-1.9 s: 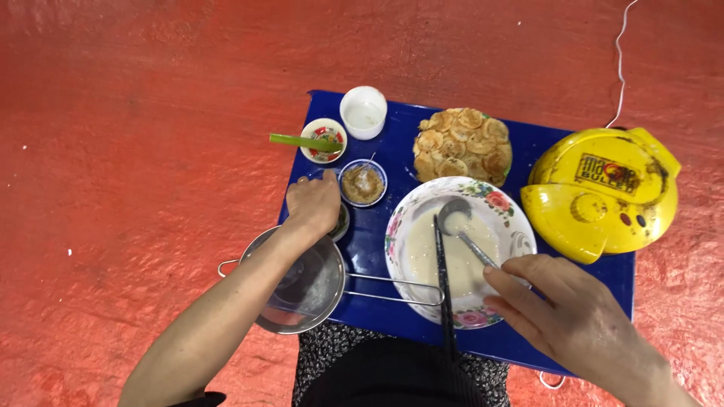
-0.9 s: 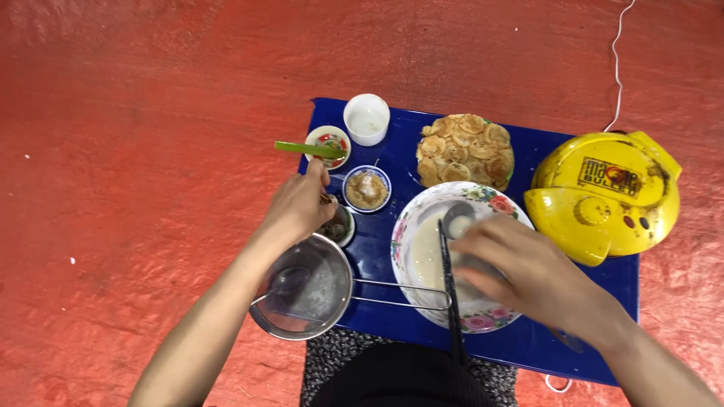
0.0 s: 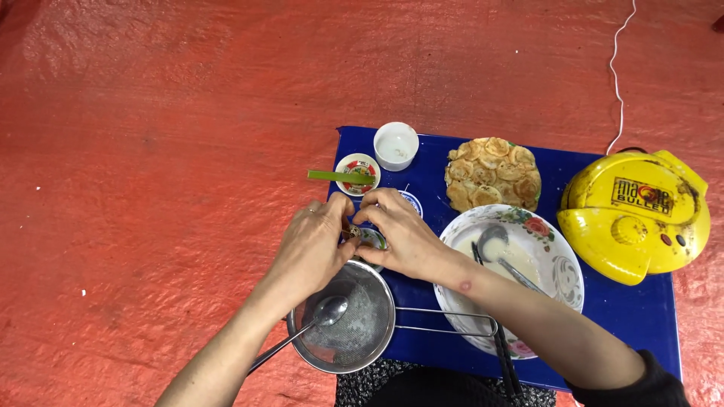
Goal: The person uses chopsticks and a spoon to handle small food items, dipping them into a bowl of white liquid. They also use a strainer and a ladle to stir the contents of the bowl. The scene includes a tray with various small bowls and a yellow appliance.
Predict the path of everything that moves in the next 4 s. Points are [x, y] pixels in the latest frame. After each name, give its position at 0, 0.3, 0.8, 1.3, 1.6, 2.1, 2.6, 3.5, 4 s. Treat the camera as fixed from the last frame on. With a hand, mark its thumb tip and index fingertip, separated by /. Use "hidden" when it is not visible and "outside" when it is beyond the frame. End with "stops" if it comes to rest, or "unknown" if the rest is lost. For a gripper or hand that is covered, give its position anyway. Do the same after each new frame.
speckled quail egg: [352, 232] [354, 233] [392, 235] [524, 285] [558, 300] [566, 304] [562, 309] [560, 308] hidden
left hand: [353, 248]/[350, 215] [353, 248]/[351, 218] [377, 260]/[371, 227] [528, 309]/[537, 300] [534, 305]/[561, 303] [541, 331]/[555, 317] [523, 319]/[535, 310] [525, 317]/[528, 304] [524, 307]/[529, 300]
right hand: [359, 252]/[356, 223] [357, 245]/[354, 224] [386, 247]/[388, 224] [523, 293]/[520, 272] [562, 306]/[552, 289] [577, 304]/[565, 292] [569, 309]/[559, 297] [571, 304]/[560, 298] [574, 303]/[560, 294]

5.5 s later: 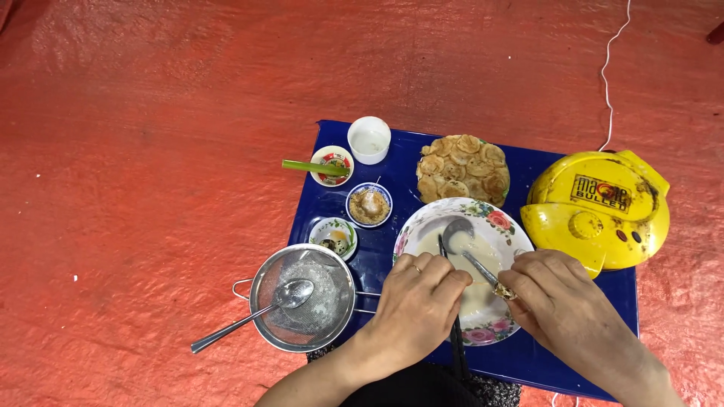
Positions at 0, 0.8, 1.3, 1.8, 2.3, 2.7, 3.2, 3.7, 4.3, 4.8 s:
left hand: [462, 288]/[467, 278] [459, 285]/[468, 285] [457, 286]/[465, 288] [459, 298]/[467, 294] [461, 293]/[470, 292] [451, 297]/[458, 289] [462, 289]/[474, 290] [451, 292]/[456, 286] [459, 284]/[463, 278] [446, 279]/[453, 274]

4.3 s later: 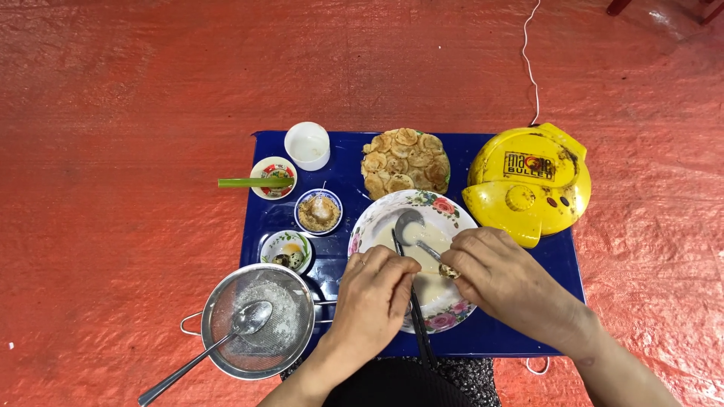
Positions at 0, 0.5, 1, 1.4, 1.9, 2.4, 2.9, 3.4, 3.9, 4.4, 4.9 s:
speckled quail egg: [449, 270] [460, 263] [452, 274] [451, 274] [457, 264] [452, 271] [457, 267] [461, 258] [399, 234] [298, 234] [292, 236]
wooden toothpick: [429, 271] [420, 274] [427, 269] [425, 271] [419, 269] [421, 266] [421, 271] [377, 271] [330, 272] [288, 256] [254, 244]
left hand: [411, 277]/[415, 269] [399, 274]/[404, 268] [413, 263]/[419, 262] [410, 265]/[418, 264] [403, 263]/[408, 263] [408, 261]/[412, 259] [406, 271]/[410, 267] [408, 271]/[408, 261] [315, 292]/[323, 265] [232, 259]/[234, 259] [247, 244]/[247, 245]
right hand: [454, 275]/[443, 259] [460, 276]/[451, 258] [452, 291]/[443, 270] [453, 291]/[442, 270] [458, 282]/[450, 260] [451, 289]/[444, 269] [458, 285]/[449, 264] [460, 274]/[455, 254] [403, 258]/[388, 229] [307, 247]/[295, 233] [298, 246]/[280, 233]

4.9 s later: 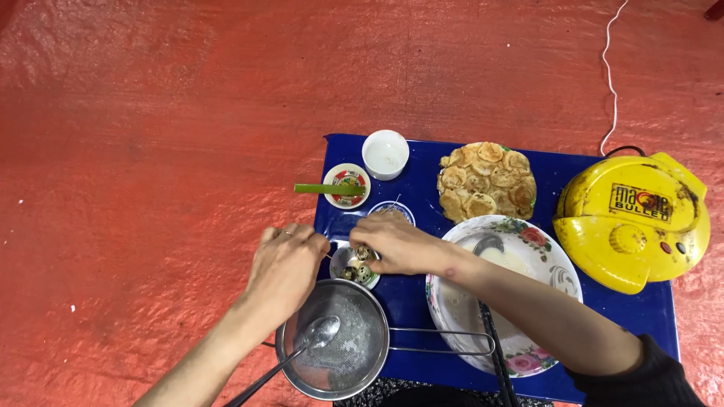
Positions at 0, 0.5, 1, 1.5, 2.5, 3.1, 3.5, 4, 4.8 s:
left hand: [322, 256]/[322, 257] [312, 254]/[316, 250] [316, 254]/[319, 251] [319, 252]/[323, 250] [324, 251]/[326, 251] [356, 251]/[359, 259] [360, 245]/[354, 262] [352, 255]/[359, 258] [373, 294]/[401, 264]
right hand: [370, 262]/[352, 246] [366, 258]/[347, 250] [356, 249]/[350, 253] [363, 252]/[352, 253] [364, 253]/[352, 253] [393, 245]/[381, 233] [470, 263]/[464, 244] [589, 300]/[575, 281] [619, 389]/[621, 334]

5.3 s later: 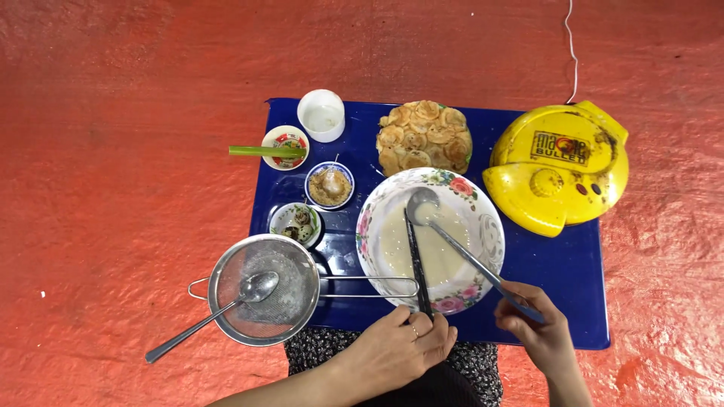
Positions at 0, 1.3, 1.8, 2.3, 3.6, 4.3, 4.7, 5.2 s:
metal ladle: [473, 260] [487, 242] [500, 247] [476, 253] [481, 266] [501, 256] [494, 239] [481, 255]
pair of black chopsticks: [420, 277] [401, 248] [392, 268] [398, 260] [371, 260] [366, 255] [364, 246] [370, 256]
left hand: [432, 346]/[455, 328] [406, 285]/[409, 273] [401, 303]/[403, 288] [416, 289]/[411, 264] [376, 268]/[375, 265] [368, 266]/[365, 259] [371, 258]/[367, 249] [378, 268]/[377, 259]
right hand: [503, 319]/[505, 287] [526, 273]/[527, 273] [532, 289]/[538, 288] [483, 292]/[497, 288] [524, 279]/[520, 278] [542, 270]/[541, 267] [532, 251]/[529, 249] [522, 258]/[515, 258]

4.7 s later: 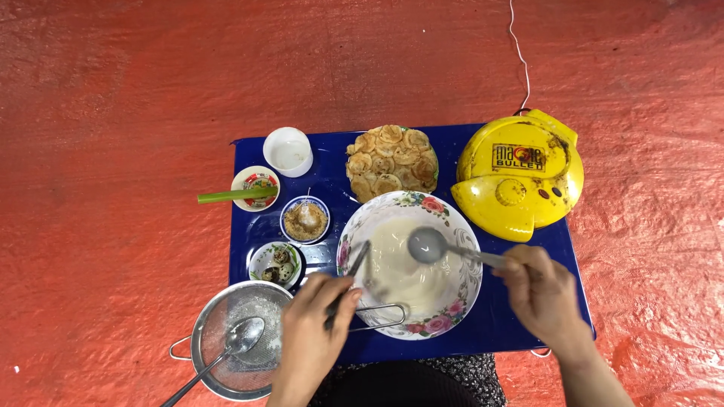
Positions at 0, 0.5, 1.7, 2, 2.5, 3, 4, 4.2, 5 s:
metal ladle: [473, 256] [463, 272] [452, 250] [459, 252] [458, 257] [471, 250] [474, 242] [441, 248] [454, 259]
pair of black chopsticks: [348, 279] [355, 289] [356, 293] [355, 289] [351, 308] [344, 297] [349, 288] [353, 285] [366, 307]
left hand: [356, 293]/[352, 282] [364, 303]/[362, 292] [371, 296]/[368, 288] [369, 293]/[366, 288] [370, 308]/[367, 303] [360, 294]/[357, 293] [361, 289]/[360, 286] [365, 289]/[362, 282] [383, 323]/[376, 317]
right hand: [510, 262]/[507, 260] [502, 270]/[496, 270] [480, 256]/[473, 255] [490, 253]/[490, 252] [489, 251]/[487, 249] [499, 240]/[499, 243] [497, 247]/[497, 241] [476, 257]/[471, 258] [487, 271]/[481, 271]

